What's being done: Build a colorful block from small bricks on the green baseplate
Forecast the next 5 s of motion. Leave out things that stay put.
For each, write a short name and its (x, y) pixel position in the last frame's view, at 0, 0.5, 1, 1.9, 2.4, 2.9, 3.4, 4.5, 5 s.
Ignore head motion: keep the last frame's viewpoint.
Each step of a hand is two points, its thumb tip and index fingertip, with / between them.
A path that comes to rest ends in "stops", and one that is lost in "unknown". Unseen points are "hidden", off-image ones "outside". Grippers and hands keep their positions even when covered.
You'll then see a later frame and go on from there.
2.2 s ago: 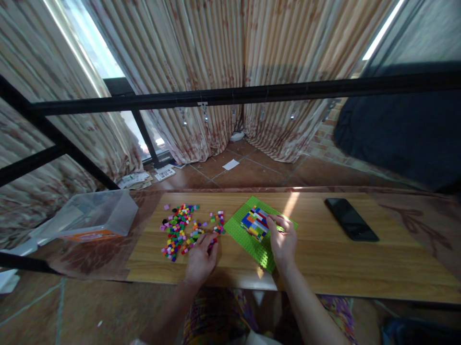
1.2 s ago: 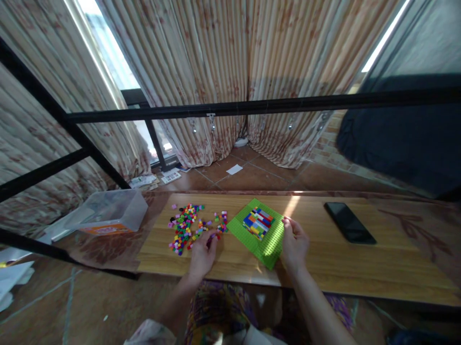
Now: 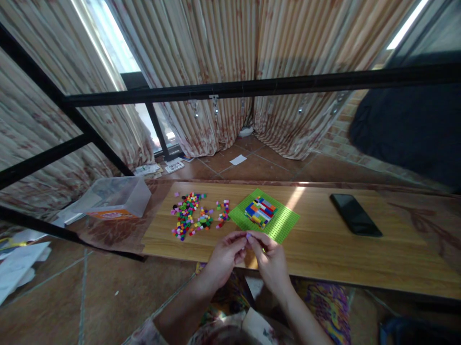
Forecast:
small purple brick: (247, 235) (279, 223) (270, 218) (269, 215) (271, 213) hidden hidden hidden hidden
small magenta brick: hidden hidden hidden hidden hidden (253, 227) (250, 240) (258, 206) (258, 205)
left hand: (250, 241)/(250, 236) (240, 238)/(239, 235) (263, 225)/(270, 220) (266, 223)/(271, 215) (261, 211)/(264, 216) (245, 209)/(258, 217) (251, 240)/(252, 242) (217, 229)/(222, 230) (217, 229)/(222, 230)
right hand: (251, 239)/(246, 236) (278, 219)/(277, 222) (273, 212)/(274, 216) (272, 210)/(271, 216) (272, 209)/(275, 214) (254, 230)/(250, 226) (254, 242)/(252, 241) (261, 206)/(260, 207) (260, 206)/(257, 208)

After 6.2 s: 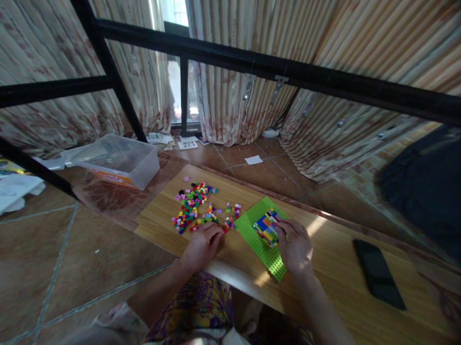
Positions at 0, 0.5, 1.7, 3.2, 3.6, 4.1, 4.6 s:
small red brick: hidden hidden (222, 232) (278, 226) (277, 225) (280, 221) hidden
right hand: (278, 225)/(275, 225) (276, 228)/(273, 222) (227, 235)/(222, 230) (280, 227)/(278, 226) (279, 227)/(279, 226) (283, 222)/(284, 221) unknown

